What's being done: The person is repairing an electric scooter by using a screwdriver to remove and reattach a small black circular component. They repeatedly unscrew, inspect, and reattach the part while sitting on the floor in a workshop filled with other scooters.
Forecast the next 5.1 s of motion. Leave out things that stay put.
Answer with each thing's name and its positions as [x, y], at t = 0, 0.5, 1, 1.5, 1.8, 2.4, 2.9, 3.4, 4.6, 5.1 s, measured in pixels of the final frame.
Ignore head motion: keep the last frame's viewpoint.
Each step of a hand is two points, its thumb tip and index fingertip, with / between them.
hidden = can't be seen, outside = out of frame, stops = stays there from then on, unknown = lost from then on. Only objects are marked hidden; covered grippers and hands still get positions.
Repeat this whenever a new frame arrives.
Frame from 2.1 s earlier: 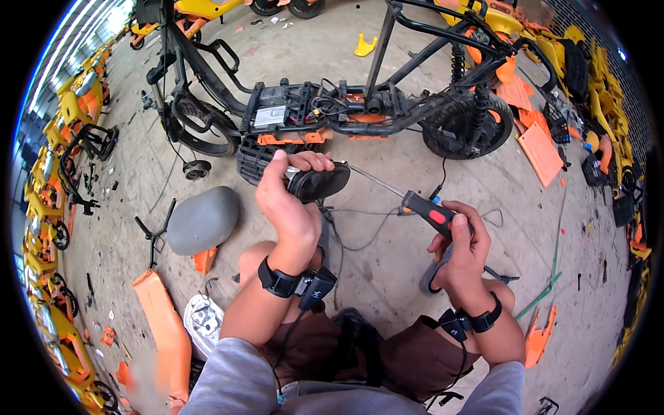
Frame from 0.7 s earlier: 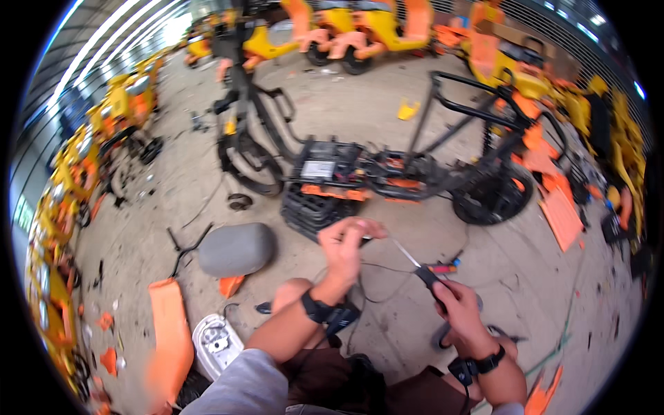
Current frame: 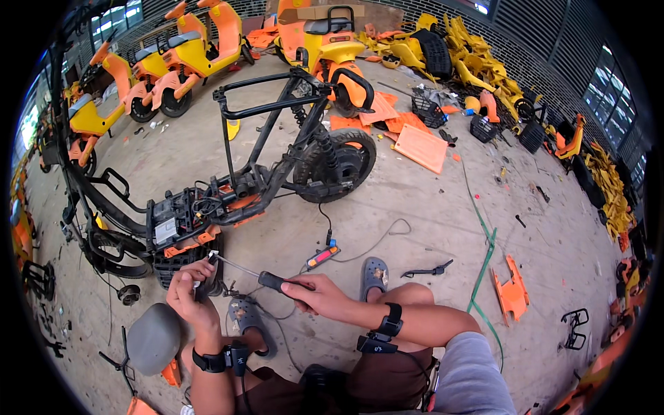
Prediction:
black oval display panel with white back: [211, 278] [199, 281] [193, 276] [195, 276] [196, 279] [192, 274] [193, 272] [202, 268] [236, 225] [242, 200]
black and red screwdriver: [265, 278] [273, 281] [272, 279] [274, 279] [276, 278] [273, 275] [272, 277] [272, 271] [295, 238] [307, 226]
left hand: [184, 274]/[199, 281] [171, 277]/[188, 280] [156, 276]/[169, 264] [156, 275]/[166, 255] [163, 273]/[180, 260] [152, 274]/[161, 266] [151, 272]/[161, 267] [162, 259]/[173, 265] [194, 265]/[188, 254] [249, 256]/[250, 245]
right hand: [285, 286]/[283, 297] [292, 289]/[289, 294] [292, 291]/[289, 291] [294, 294]/[290, 290] [298, 290]/[295, 288] [293, 292]/[293, 282] [291, 293]/[291, 284] [291, 286]/[285, 282] [302, 271]/[304, 248] [308, 268]/[312, 236]

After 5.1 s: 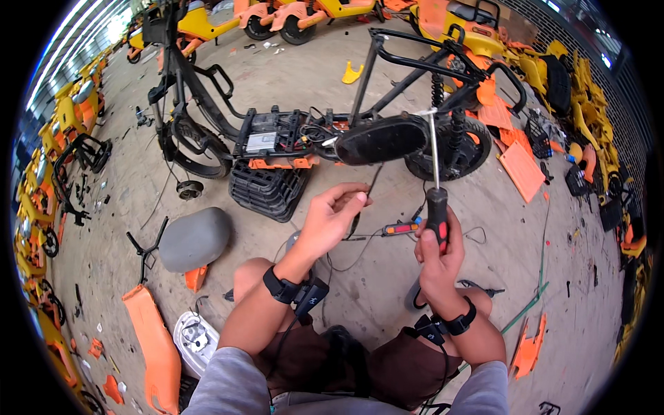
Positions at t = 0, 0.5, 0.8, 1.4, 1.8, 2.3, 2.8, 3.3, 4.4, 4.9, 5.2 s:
black oval display panel with white back: [382, 140] [361, 162] [367, 161] [347, 178] [331, 181] [330, 184] [314, 184] [314, 191] [347, 205] [343, 204] [349, 205]
black and red screwdriver: [437, 193] [417, 202] [430, 200] [407, 208] [395, 213] [408, 220] [406, 229] [389, 232] [432, 216] [446, 217] [465, 241]
left hand: [364, 197]/[366, 187] [349, 202]/[345, 196] [354, 205]/[351, 200] [343, 211]/[325, 168] [329, 208]/[320, 180] [334, 207]/[321, 173] [328, 196]/[314, 169] [333, 202]/[325, 185] [365, 224]/[361, 215] [362, 219]/[358, 206] [363, 207]/[361, 206]
right hand: [422, 234]/[434, 205] [417, 234]/[433, 204] [427, 234]/[438, 208] [410, 242]/[421, 212] [401, 245]/[413, 215] [413, 253]/[425, 223] [414, 263]/[427, 233] [403, 265]/[409, 231] [482, 225]/[472, 218] [486, 225]/[481, 215] [447, 235]/[455, 227]

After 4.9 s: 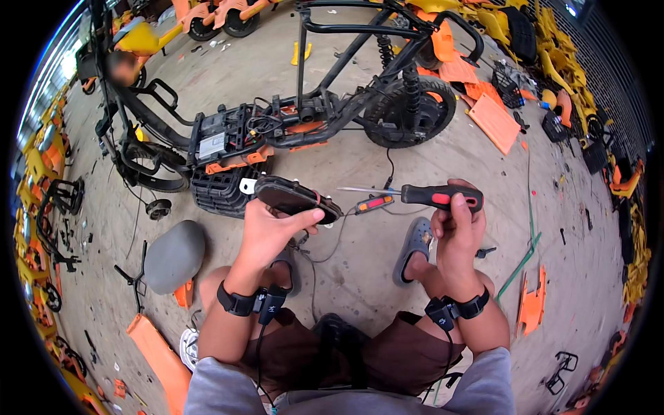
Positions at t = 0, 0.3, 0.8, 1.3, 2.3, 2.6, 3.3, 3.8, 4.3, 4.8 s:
black oval display panel with white back: [297, 199] [303, 199] [332, 200] [356, 200] [348, 213] [337, 203] [346, 192] [350, 185] [380, 158] [382, 155]
black and red screwdriver: [410, 194] [435, 218] [389, 220] [416, 228] [402, 247] [398, 243] [408, 238] [400, 241] [410, 235] [411, 237]
left hand: [319, 211]/[314, 198] [318, 200]/[318, 197] [340, 197]/[347, 203] [357, 225]/[362, 222] [350, 234]/[343, 188] [338, 205]/[327, 196] [333, 207]/[331, 197] [340, 222]/[341, 201] [343, 235]/[341, 202] [329, 219]/[330, 200]
right hand: [456, 197]/[450, 186] [413, 215]/[422, 205] [363, 226]/[370, 212] [398, 206]/[396, 207] [388, 216]/[382, 229] [379, 221]/[365, 218] [396, 213]/[385, 207] [403, 200]/[393, 215] [425, 184]/[405, 193] [429, 181]/[405, 186]

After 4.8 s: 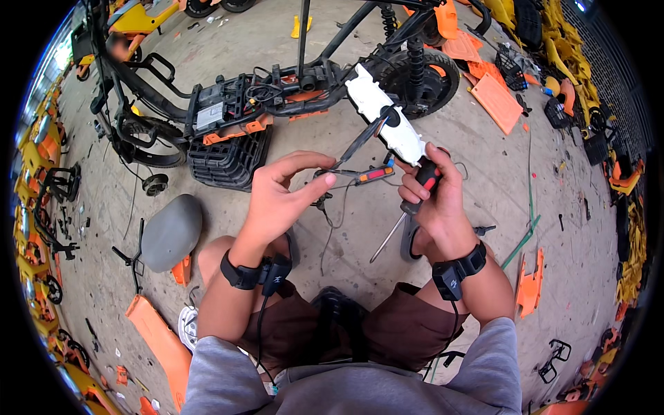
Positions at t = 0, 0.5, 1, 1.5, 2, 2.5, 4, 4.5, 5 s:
black oval display panel with white back: [385, 115] [383, 116] [372, 123] [344, 149] [336, 162] [334, 163] [350, 179] [343, 181] [306, 174]
black and red screwdriver: [414, 202] [413, 200] [411, 201] [406, 198] [403, 190] [392, 197] [402, 163] [393, 170] [406, 174]
left hand: [328, 180]/[329, 161] [313, 162]/[313, 158] [324, 163]/[328, 148] [329, 171]/[317, 158] [325, 171]/[319, 161] [322, 168]/[315, 164] [310, 165]/[303, 145] [349, 206]/[340, 161] [259, 130]/[326, 135]
right hand: [433, 145]/[408, 150] [431, 145]/[408, 151] [425, 149]/[405, 159] [395, 169]/[383, 166] [373, 184]/[374, 174] [365, 197]/[371, 175] [376, 167]/[383, 158] [366, 169]/[376, 154] [395, 157]/[403, 144]

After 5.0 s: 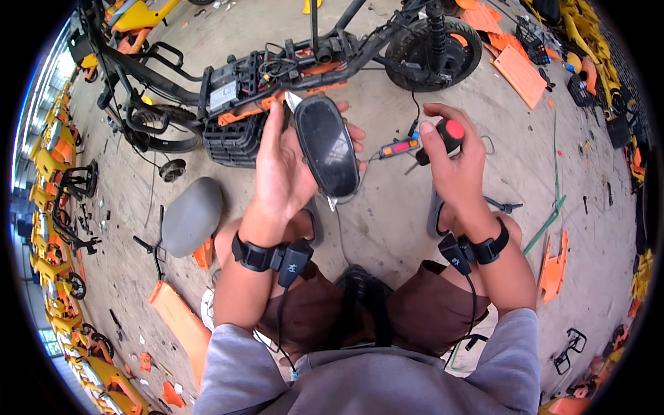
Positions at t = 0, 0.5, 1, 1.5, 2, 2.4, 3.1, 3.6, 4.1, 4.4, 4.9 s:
black oval display panel with white back: [326, 147] [318, 144] [312, 136] [316, 134] [309, 134] [305, 133] [296, 132] [301, 134] [309, 137] stops
black and red screwdriver: [436, 145] [423, 167] [439, 150] [411, 172] [399, 165] [398, 156] [386, 153] [390, 151] [397, 148] stops
left hand: [270, 103]/[346, 105] [267, 102]/[339, 102] [263, 102]/[322, 94] [270, 99]/[325, 96] [272, 99]/[312, 99] [270, 99]/[305, 97] [263, 99]/[296, 94] [271, 98]/[301, 96] [279, 97]/[314, 102] [278, 97]/[311, 104] [273, 100]/[305, 105]
right hand: [423, 127]/[430, 113] [426, 139]/[428, 141] [490, 178]/[484, 135] [450, 211]/[465, 158] [444, 186]/[450, 146] [450, 151]/[444, 130] [433, 165]/[444, 120] [436, 152]/[451, 106] [445, 148]/[456, 105] [444, 152]/[460, 103] [436, 161]/[461, 103]

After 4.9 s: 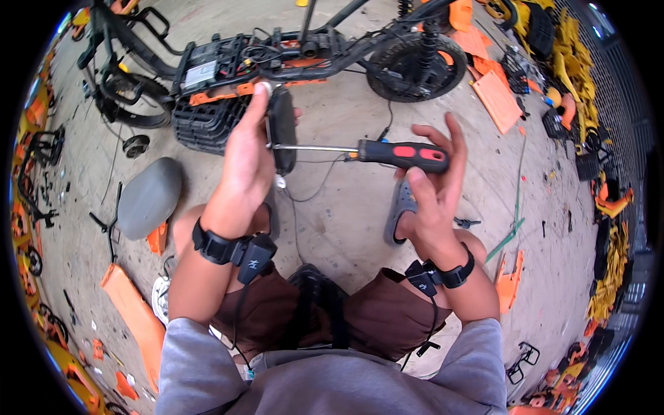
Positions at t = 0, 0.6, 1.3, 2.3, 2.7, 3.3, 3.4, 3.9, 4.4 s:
black oval display panel with white back: [282, 131] [289, 132] [288, 133] [304, 135] [330, 147] [353, 145] [352, 144] [340, 146] [339, 146]
black and red screwdriver: [371, 151] [378, 156] [376, 152] [407, 155] [382, 183] [377, 178] [374, 181] [362, 175] [362, 176]
left hand: [258, 85]/[288, 96] [268, 90]/[294, 101] [264, 91]/[293, 106] [281, 88]/[307, 109] [316, 95]/[336, 117] [349, 98]/[361, 122] [349, 100]/[360, 124] [339, 102]/[344, 119] [338, 104]/[345, 123]
right hand: [413, 173]/[445, 120] [431, 163]/[454, 124] [429, 151]/[442, 121] [457, 147]/[466, 127] [370, 166]/[375, 149] [358, 171]/[362, 159] [359, 171]/[363, 161] [351, 169]/[355, 162] [349, 170]/[353, 162]

